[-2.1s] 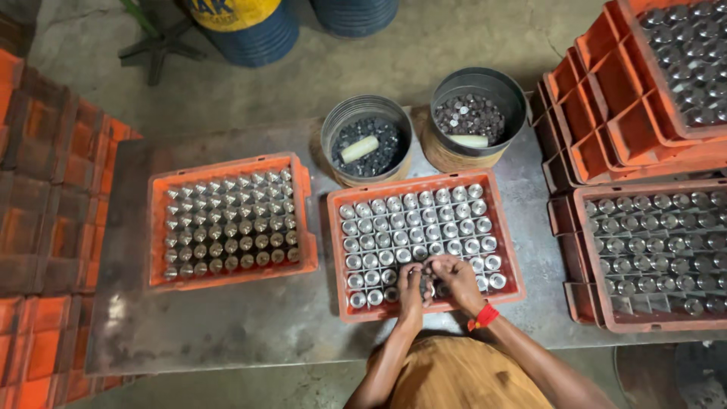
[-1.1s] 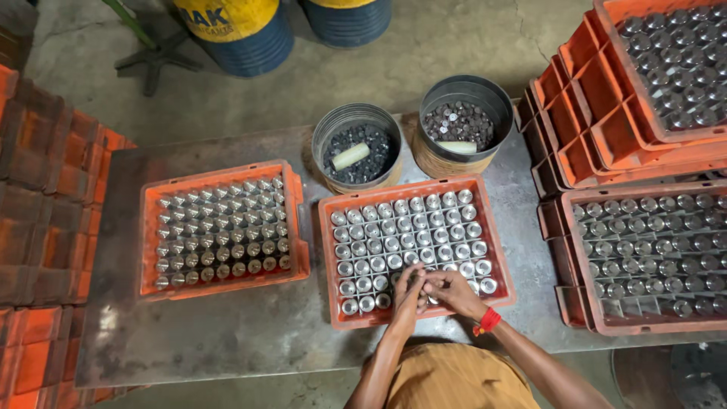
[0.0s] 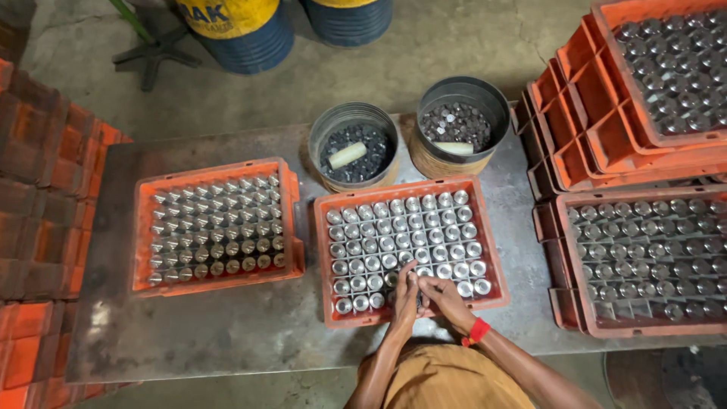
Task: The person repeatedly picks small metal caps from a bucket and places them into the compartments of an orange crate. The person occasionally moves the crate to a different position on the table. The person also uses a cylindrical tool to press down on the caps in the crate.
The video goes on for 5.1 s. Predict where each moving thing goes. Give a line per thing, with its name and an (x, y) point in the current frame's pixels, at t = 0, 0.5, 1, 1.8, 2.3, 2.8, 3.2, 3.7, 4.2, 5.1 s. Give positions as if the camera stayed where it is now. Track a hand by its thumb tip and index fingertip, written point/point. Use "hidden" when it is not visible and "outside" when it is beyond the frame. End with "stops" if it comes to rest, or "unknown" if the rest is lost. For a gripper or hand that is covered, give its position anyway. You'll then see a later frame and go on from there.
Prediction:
handful of small dark caps: (417, 293) (402, 301) (411, 292) (396, 304) (398, 310) (385, 313) (387, 307) (382, 305) (377, 310) (379, 292)
left hand: (409, 275)/(415, 268) (395, 281)/(404, 283) (405, 274)/(410, 261) (392, 283)/(400, 282) (397, 287)/(406, 284) (382, 297)/(387, 296) (382, 288)/(393, 280) (375, 292)/(384, 290) (371, 290)/(381, 290) (362, 274)/(368, 260)
right hand: (421, 278)/(416, 285) (458, 196)/(454, 191) (432, 248)/(425, 252) (440, 202)/(438, 195) (413, 277)/(408, 274) (424, 202)/(420, 201) (425, 212)/(432, 199) (414, 229)/(414, 218) (409, 207)/(408, 200) (381, 276)/(375, 274)

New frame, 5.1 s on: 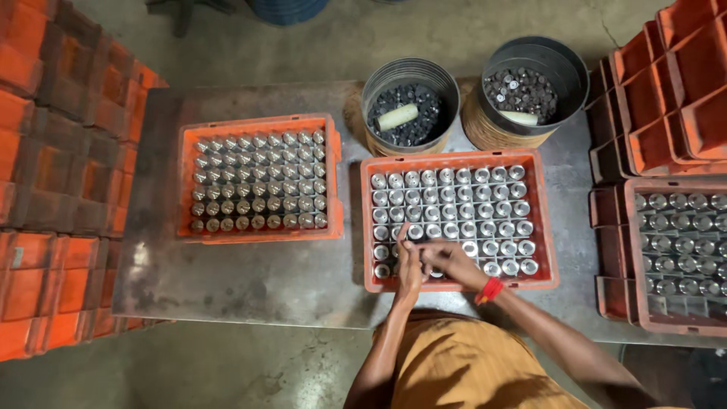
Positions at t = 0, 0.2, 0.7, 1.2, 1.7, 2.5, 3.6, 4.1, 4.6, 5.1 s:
handful of small dark caps: (421, 261) (425, 264) (398, 279) (396, 259) hidden hidden hidden hidden hidden hidden
left hand: (406, 241)/(411, 229) (410, 243)/(420, 239) (360, 258)/(398, 237) (352, 248)/(386, 221) (346, 257)/(374, 233) (326, 277)/(352, 252) (326, 272)/(350, 253) (326, 250)/(351, 232) (326, 247)/(351, 231) (397, 235)/(417, 227)
right hand: (427, 246)/(419, 243) (429, 250)/(424, 247) (442, 178)/(439, 173) (430, 209)/(430, 199) (431, 188)/(433, 175) (408, 228)/(404, 222) (406, 178)/(401, 175) (401, 133)/(411, 129) (393, 133)/(394, 124) (400, 226)/(398, 226)

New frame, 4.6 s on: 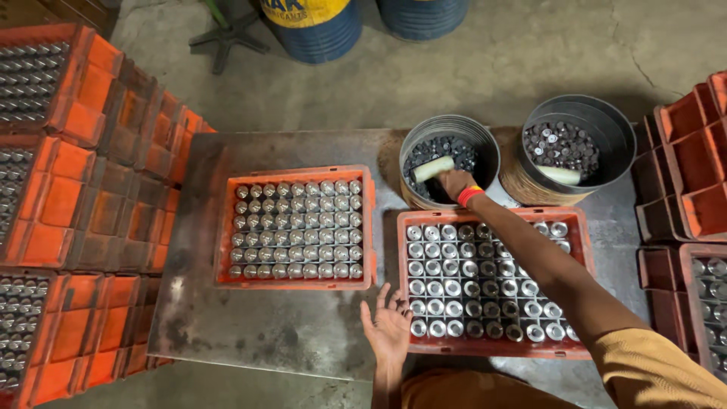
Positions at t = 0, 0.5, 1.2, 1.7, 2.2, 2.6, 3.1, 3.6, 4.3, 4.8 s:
white cylindrical pressing tool: (433, 168) (433, 168) (433, 168) (433, 168) (433, 168) (433, 168) (433, 168) (433, 168) (475, 183) (559, 347)
handful of small dark caps: hidden (449, 294) (424, 297) (412, 318) (412, 300) (398, 322) (398, 321) hidden hidden hidden
left hand: (362, 303)/(388, 286) (433, 291)/(453, 282) (421, 294)/(433, 286) (402, 302)/(411, 294) (408, 294)/(407, 286) (392, 306)/(397, 305) (390, 303)/(400, 304) (461, 174)/(464, 174) (484, 204)/(471, 185) (553, 376)/(531, 330)
right hand: (430, 186)/(430, 176) (439, 287)/(437, 285) (416, 317)/(414, 308) (429, 239)/(422, 233) (417, 296)/(411, 287) (418, 238)/(409, 228) (424, 244)/(425, 230) (559, 321)/(558, 307) (568, 320)/(580, 297) (563, 343)/(574, 309)

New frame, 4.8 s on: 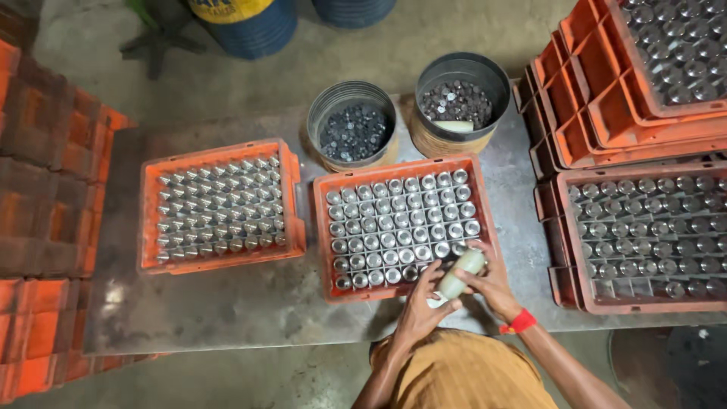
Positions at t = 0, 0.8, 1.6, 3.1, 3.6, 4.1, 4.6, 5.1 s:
white cylindrical pressing tool: (460, 275) (491, 228) (466, 181) (456, 177) (458, 205) (461, 229) (465, 248) (470, 266)
left hand: (451, 299)/(433, 263) (323, 257)/(309, 259) (323, 259)/(310, 261) (326, 258)/(316, 264) stops
right hand: (460, 269)/(471, 240) (486, 235)/(494, 220) (466, 180)/(473, 161) (444, 182)/(452, 165) (453, 208)/(463, 188) (457, 229)/(465, 214) (465, 249)/(473, 232) (467, 272)/(477, 254)

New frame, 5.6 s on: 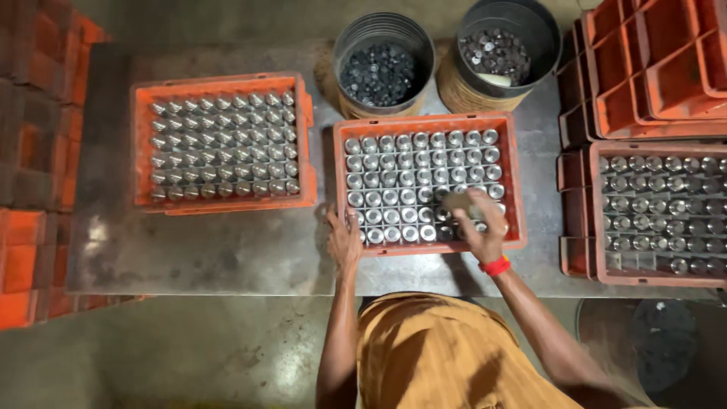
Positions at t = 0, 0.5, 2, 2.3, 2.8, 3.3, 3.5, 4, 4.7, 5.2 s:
white cylindrical pressing tool: (462, 203) (450, 213) (430, 154) (451, 146) (449, 135) (397, 121) (395, 136) (412, 157) (390, 198) (391, 171)
right hand: (454, 217)/(461, 200) (436, 225)/(441, 208) (429, 152)/(437, 133) (443, 145)/(454, 122) (441, 130)/(451, 109) (389, 131)/(394, 109) (382, 146)/(387, 127) (403, 160)/(409, 143) (390, 199)/(393, 183) (388, 174)/(391, 153)

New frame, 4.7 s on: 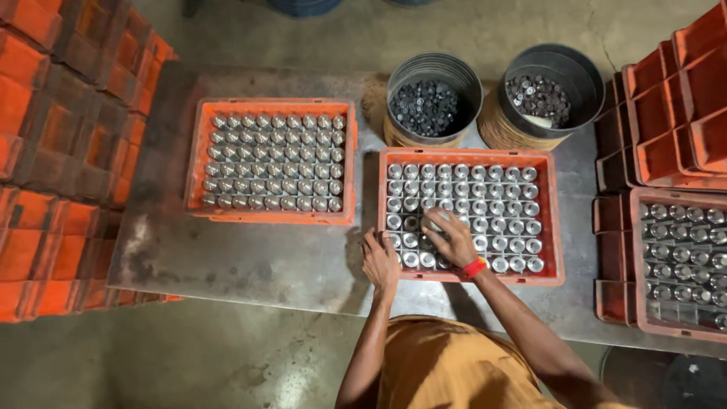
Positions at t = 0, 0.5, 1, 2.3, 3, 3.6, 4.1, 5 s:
white cylindrical pressing tool: (433, 224) (436, 198) (445, 207) (424, 246) (399, 257) (416, 225) (421, 192) (398, 166)
left hand: (386, 233)/(373, 229) (385, 233)/(372, 229) (384, 233)/(372, 229) (367, 234)/(366, 234) (363, 230)/(359, 230) (370, 236)/(371, 235) stops
right hand: (432, 224)/(437, 209) (432, 200)/(437, 180) (435, 217)/(440, 202) (414, 265)/(416, 249) (398, 258)/(398, 241) (410, 223)/(411, 206) (414, 196)/(420, 175) (396, 163)/(398, 144)

